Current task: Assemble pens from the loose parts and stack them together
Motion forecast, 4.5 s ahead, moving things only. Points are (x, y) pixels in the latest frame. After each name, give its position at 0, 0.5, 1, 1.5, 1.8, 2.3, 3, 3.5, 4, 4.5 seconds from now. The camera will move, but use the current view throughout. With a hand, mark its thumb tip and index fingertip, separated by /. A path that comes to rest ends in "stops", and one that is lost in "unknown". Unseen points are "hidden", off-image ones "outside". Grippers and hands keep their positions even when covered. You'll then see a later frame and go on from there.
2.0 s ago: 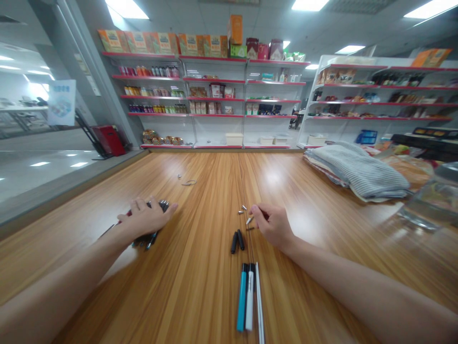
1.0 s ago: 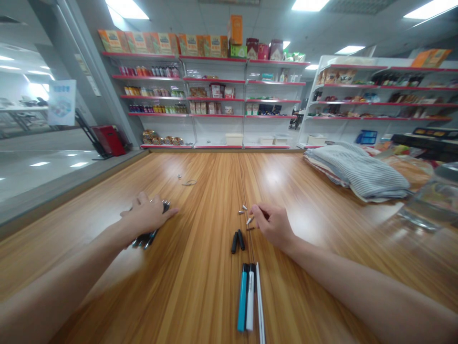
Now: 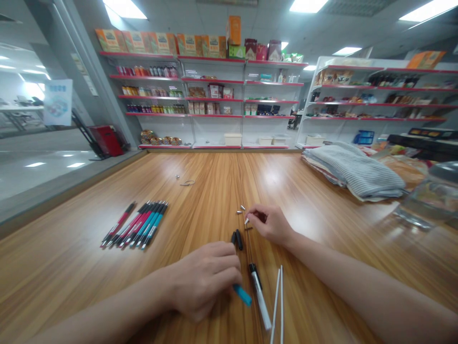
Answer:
teal pen barrel: (238, 290) (211, 216) (217, 225) (217, 222) (218, 228) (210, 238) (204, 218) (217, 221) (217, 232) (220, 237)
small white plastic pen insert: (247, 221) (247, 221) (248, 221) (246, 223) (246, 225) (246, 223) hidden hidden hidden (234, 235)
left hand: (229, 289)/(237, 291) (214, 215)/(215, 208) (216, 229)/(218, 213) (214, 229)/(221, 211) (214, 233)/(222, 228) (214, 259)/(215, 242) (213, 212)/(219, 211) (219, 222)/(228, 213) (225, 233)/(233, 227) (230, 238)/(234, 240)
right hand: (250, 217)/(248, 220) (254, 218)/(249, 217) (254, 216)/(250, 216) (253, 225)/(250, 225) (253, 229)/(250, 229) (254, 225)/(251, 225) (249, 228)/(245, 227) (248, 222)/(246, 223) (245, 222)/(243, 222) (236, 242)/(235, 234)

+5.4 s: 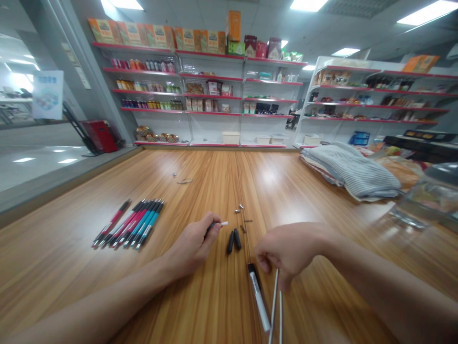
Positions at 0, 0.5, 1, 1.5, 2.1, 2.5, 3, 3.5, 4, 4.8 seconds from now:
teal pen barrel: (212, 227) (212, 227) (213, 228) (213, 228) (213, 228) (213, 229) (212, 229) (213, 228) (217, 234) (217, 237)
white pen barrel with black clip: (258, 297) (242, 291) stops
white ink refill: (273, 306) (249, 286) (250, 278) (272, 268) (268, 244) (232, 224) (234, 225) (233, 224) (230, 231) (233, 229)
white ink refill: (281, 309) (252, 286) (253, 275) (272, 265) (272, 270) stops
left hand: (220, 227)/(220, 229) (220, 227)/(222, 230) (221, 228)/(221, 232) (221, 228)/(221, 232) (221, 229)/(222, 232) (221, 228)/(221, 234) (220, 227)/(221, 233) (220, 227)/(221, 233) (224, 235)/(226, 232) (224, 236)/(223, 241)
right hand: (287, 287)/(274, 274) (264, 266)/(259, 265) (262, 253)/(264, 249) (260, 250)/(271, 250) (256, 226)/(262, 231) (241, 228)/(240, 230) (240, 228)/(239, 230) (240, 227)/(239, 229) (237, 233)/(234, 233) (236, 231)/(237, 228)

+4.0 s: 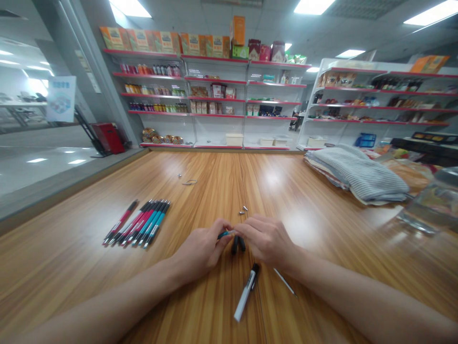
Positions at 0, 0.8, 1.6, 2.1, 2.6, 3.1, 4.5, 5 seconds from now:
teal pen barrel: (222, 235) (222, 238) (221, 237) (216, 229) (206, 226) (215, 245) (218, 241) (220, 242)
white ink refill: (235, 232) (238, 231) (235, 230) (226, 218) (213, 208) (229, 228) hidden hidden
black pen grip section: (242, 243) (242, 243) (242, 243) (242, 243) (243, 244) (242, 241) (238, 231) (237, 234)
left hand: (229, 236)/(230, 233) (229, 237)/(228, 242) (229, 237)/(226, 243) (224, 224)/(225, 237) (213, 213)/(213, 223) (229, 230)/(225, 244) (233, 241)/(236, 240) (231, 243)/(232, 244)
right hand: (242, 235)/(239, 235) (241, 232)/(242, 230) (245, 233)/(243, 232) (245, 227)/(241, 225) (251, 240)/(243, 242) (248, 243)/(242, 243) (242, 234)/(241, 230) (241, 238)/(241, 235)

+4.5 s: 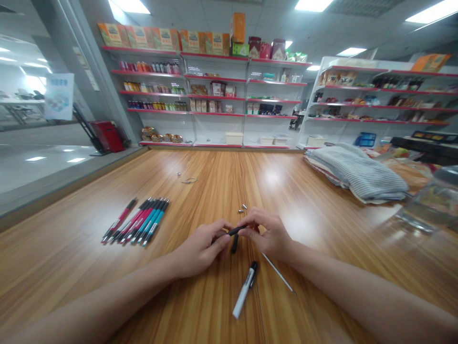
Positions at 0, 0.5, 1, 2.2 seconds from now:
right hand: (241, 232)/(240, 228) (239, 236)/(239, 233) (239, 236)/(243, 238) (247, 214)/(242, 217)

